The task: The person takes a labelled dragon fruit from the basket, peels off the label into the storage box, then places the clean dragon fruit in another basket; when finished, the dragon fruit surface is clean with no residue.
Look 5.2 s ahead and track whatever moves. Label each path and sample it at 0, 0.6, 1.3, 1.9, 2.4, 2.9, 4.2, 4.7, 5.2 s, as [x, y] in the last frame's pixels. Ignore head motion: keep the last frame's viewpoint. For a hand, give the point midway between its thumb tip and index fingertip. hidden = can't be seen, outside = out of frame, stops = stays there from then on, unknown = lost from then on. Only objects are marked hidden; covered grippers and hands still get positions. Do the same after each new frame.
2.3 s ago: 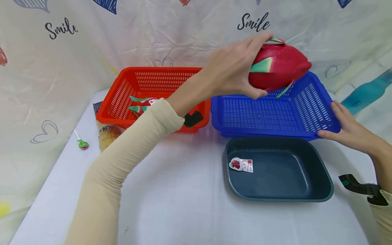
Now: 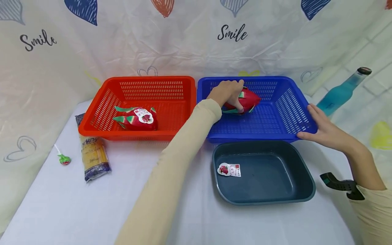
left hand: [249, 98] [250, 97] [257, 94] [263, 89] [244, 88] [193, 100] [122, 109] [100, 109] [100, 111]

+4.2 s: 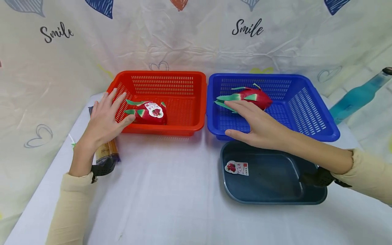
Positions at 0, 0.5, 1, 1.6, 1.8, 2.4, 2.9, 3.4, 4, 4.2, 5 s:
white and red fruit label: [154, 110] [154, 110] [154, 110] [154, 110] [154, 110] [152, 108] [150, 109] [149, 109] [149, 110] [148, 110] [145, 108]
left hand: [134, 103] [113, 102] [113, 105] [114, 108] stops
right hand: [231, 118] [195, 109] [164, 101] [150, 101] [148, 101] [147, 104] [146, 111] [145, 111] [144, 113] stops

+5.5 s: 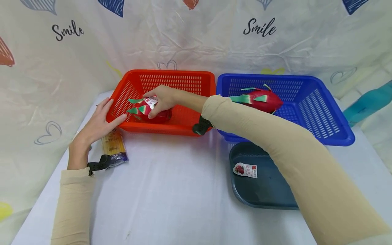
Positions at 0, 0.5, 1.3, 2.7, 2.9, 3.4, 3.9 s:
red dragon fruit: [154, 110] [158, 100] [169, 134] [182, 168] [181, 169] [181, 169] [183, 166]
white and red fruit label: [152, 103] [159, 91] [176, 124] [188, 164] [187, 165] [187, 165] [190, 160]
left hand: [123, 107] [123, 107] [123, 107] [123, 106] [123, 106] [124, 104] [167, 132]
right hand: [149, 106] [155, 95] [169, 128] [183, 169] [183, 169] [186, 164] [191, 159]

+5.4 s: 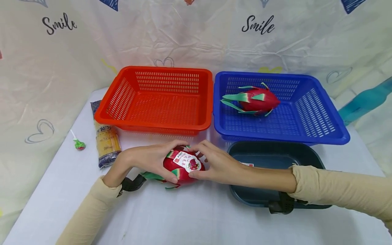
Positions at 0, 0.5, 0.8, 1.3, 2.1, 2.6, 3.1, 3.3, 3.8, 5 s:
right hand: [194, 164] [190, 163] [187, 162] [186, 164] [188, 161] [188, 158] stops

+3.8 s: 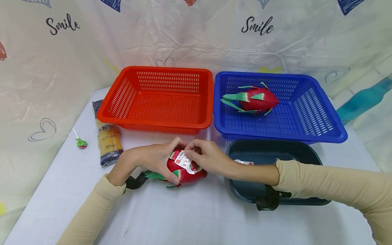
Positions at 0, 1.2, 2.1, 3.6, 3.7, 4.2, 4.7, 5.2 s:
white and red fruit label: [187, 162] [187, 164] [189, 165] [193, 167] stops
right hand: [189, 154] [189, 155] [192, 157] [195, 158] stops

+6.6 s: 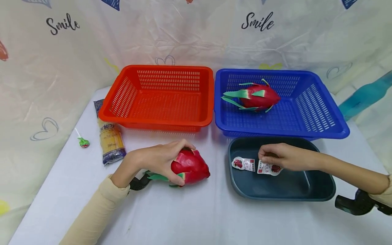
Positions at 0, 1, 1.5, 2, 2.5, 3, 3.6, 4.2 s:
right hand: [267, 163] [271, 170] [270, 172] [271, 172] [271, 169] [277, 158] [295, 138] [340, 110]

